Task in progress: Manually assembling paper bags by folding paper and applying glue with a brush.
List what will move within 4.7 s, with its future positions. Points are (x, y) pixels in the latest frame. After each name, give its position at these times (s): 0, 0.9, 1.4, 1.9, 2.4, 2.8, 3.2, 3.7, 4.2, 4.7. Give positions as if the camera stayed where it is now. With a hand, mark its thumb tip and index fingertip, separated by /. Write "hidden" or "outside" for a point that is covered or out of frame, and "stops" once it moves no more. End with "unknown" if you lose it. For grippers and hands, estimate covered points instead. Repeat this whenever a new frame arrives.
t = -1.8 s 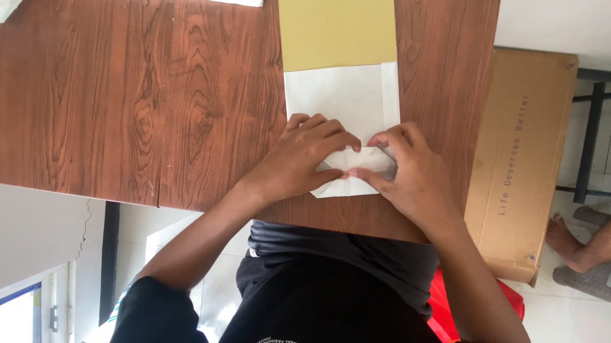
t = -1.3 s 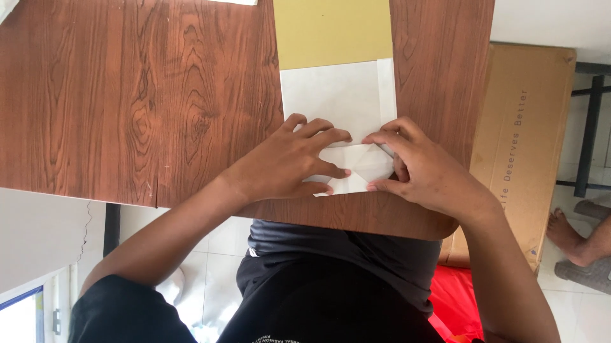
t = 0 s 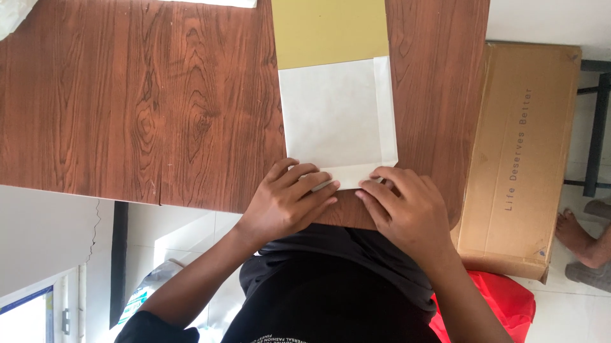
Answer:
white folded paper bag: (337, 123) (342, 199) (347, 218) (335, 224) (349, 207) (568, 129) (564, 109) (372, 73) (358, 8) outside
yellow cardboard template: (332, 54) (320, 134) (298, 154) (126, 218) outside (214, 136) (350, 111) stops
left hand: (337, 197)/(336, 187) (343, 271)/(343, 274) (213, 251)/(204, 188) outside outside (147, 146)/(129, 136) (359, 136)/(323, 92) (296, 210)/(295, 232) outside outside
right hand: (362, 191)/(364, 186) (354, 247)/(350, 272) (376, 271)/(381, 290) (401, 293)/(400, 283) (433, 268)/(432, 257) (489, 231)/(499, 218) (457, 221)/(458, 211) (403, 184)/(394, 189) (378, 137)/(378, 160) (324, 54)/(325, 69)

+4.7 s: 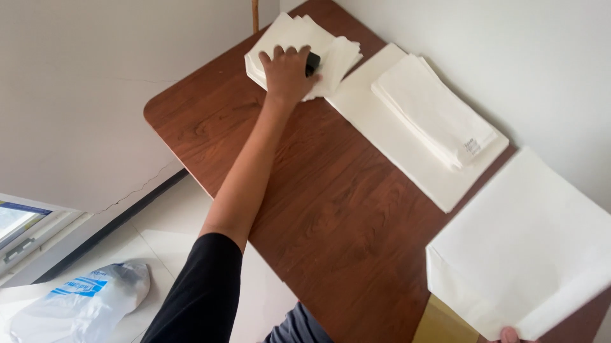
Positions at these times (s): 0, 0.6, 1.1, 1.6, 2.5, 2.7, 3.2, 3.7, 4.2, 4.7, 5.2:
white folded paper bag: (520, 243) (377, 47) (308, 50) (313, 48) stops
black charger plug: (311, 63) (303, 47) (269, 11) (302, 56) stops
bundle of narrow white paper bags: (432, 110) (432, 110) (432, 110) (432, 110) (432, 110) (432, 110) (438, 104) (438, 103) (440, 100) (439, 97) (433, 101)
left hand: (318, 73)/(305, 53) (296, 53)/(294, 50) (269, 33)/(259, 16) (314, 54)/(303, 52) (401, 176)/(410, 160) (400, 169)/(409, 158) (400, 167)/(407, 156) (407, 169)/(411, 160) (408, 168)/(411, 160) (412, 170)/(414, 160) (414, 173)/(416, 160)
right hand: (501, 297)/(486, 299) (381, 91)/(381, 103) (311, 69)/(304, 84) (395, 169)/(385, 188) (441, 158)/(447, 136) (439, 152)/(444, 134) (446, 151)/(444, 128) (446, 152)/(444, 132) (454, 148)/(447, 124) (468, 146)/(447, 143) (452, 151)/(450, 141)

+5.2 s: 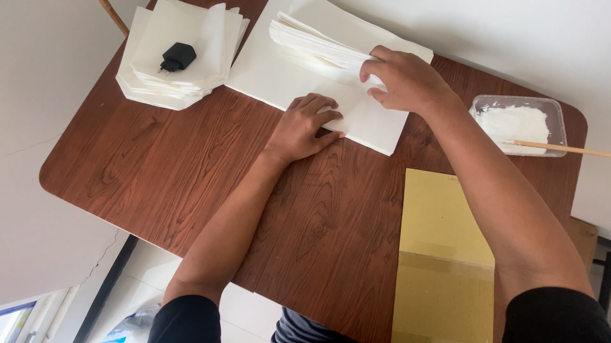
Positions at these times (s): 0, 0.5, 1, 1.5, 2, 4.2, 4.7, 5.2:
bundle of narrow white paper bags: (334, 46) (340, 38) (334, 35) (338, 45) (277, 74) hidden (531, 42) outside
white paper sheet: hidden hidden hidden hidden (375, 65) (333, 74) (322, 135) (330, 196)
left hand: (343, 132)/(339, 118) (343, 132)/(341, 119) (344, 132)/(341, 121) (323, 97)/(317, 85) (287, 71)/(275, 63) (344, 110)/(339, 90) (399, 209)/(407, 206) (418, 241)/(412, 237)
right hand: (375, 91)/(369, 82) (386, 83)/(367, 85) (397, 67)/(369, 57) (410, 51)/(390, 46) (342, 89)/(330, 60) unknown

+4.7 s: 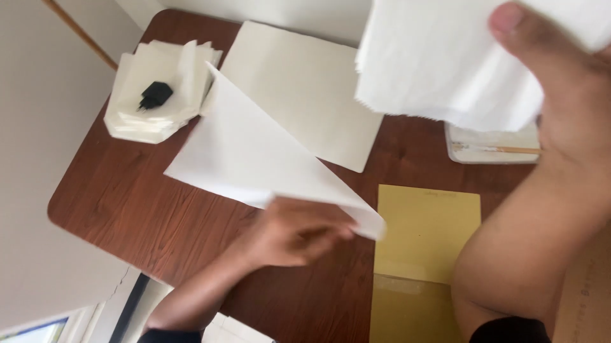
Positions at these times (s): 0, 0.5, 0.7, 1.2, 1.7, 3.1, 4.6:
yellow cardboard template: (423, 281) (423, 281) (423, 281) (423, 281) (423, 281) outside (454, 257)
bundle of narrow white paper bags: (458, 52) (416, 10) (302, 16) (296, 78) (299, 100) stops
white paper sheet: (263, 162) (300, 216) (310, 211) (304, 214) (295, 213) (332, 318) (391, 300)
left hand: (345, 233)/(352, 230) (388, 263)/(383, 258) (385, 256)/(382, 250) (389, 258)/(378, 258) (371, 234)/(378, 217) (374, 325)/(389, 291) (388, 255)/(394, 234)
right hand: (507, 9)/outside (427, 25)/outside (385, 72)/(347, 20) (322, 119)/(320, 82) (598, 200)/(585, 184) outside outside

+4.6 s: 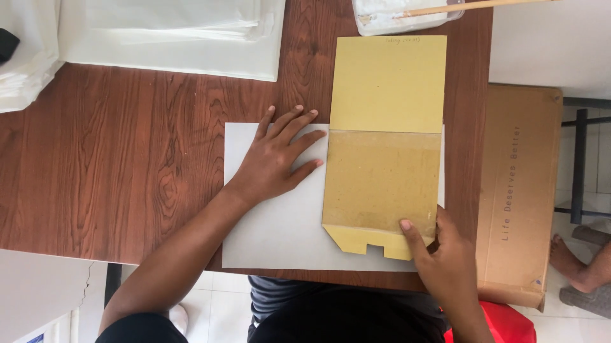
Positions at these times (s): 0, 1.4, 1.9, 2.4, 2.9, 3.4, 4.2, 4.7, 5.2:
left hand: (320, 158)/(321, 135) (319, 165)/(321, 143) (317, 164)/(323, 136) (318, 164)/(323, 134) (318, 163)/(321, 135) (318, 164)/(321, 135) (319, 164)/(325, 134) (318, 166)/(324, 135) (306, 160)/(300, 135)
right hand: (405, 224)/(414, 219) (379, 251)/(408, 203) (379, 250)/(408, 202) (377, 250)/(406, 204) (377, 250)/(405, 204) (376, 249)/(404, 205) (429, 228)/(425, 211) (408, 234)/(418, 208) (411, 234)/(408, 207)

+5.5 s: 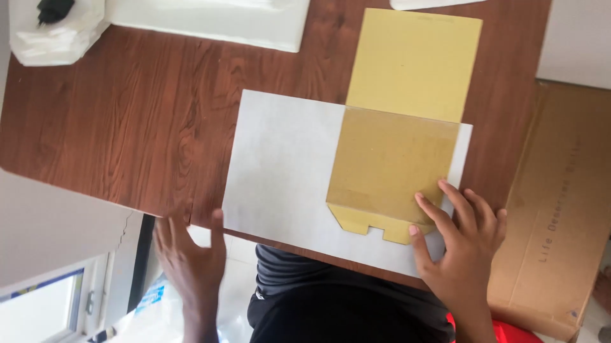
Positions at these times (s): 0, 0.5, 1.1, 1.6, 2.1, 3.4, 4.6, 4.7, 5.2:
white paper sheet: (339, 183) (340, 185) (339, 181) (337, 177) (337, 178) (391, 190) stops
left hand: (218, 211)/(190, 204) (241, 219)/(201, 204) (240, 217)/(218, 218) (240, 218)/(215, 213) (240, 218)/(215, 214) (433, 263)/(431, 274) (362, 214)/(360, 182) (362, 215)/(360, 182) (366, 222)/(361, 183)
right hand: (415, 226)/(417, 201) (413, 225)/(415, 201) (407, 225)/(418, 198) (386, 236)/(418, 197) (380, 236)/(418, 198) (473, 228)/(461, 196) (437, 209)/(430, 196) (448, 204)/(435, 191) (447, 178)/(439, 163)

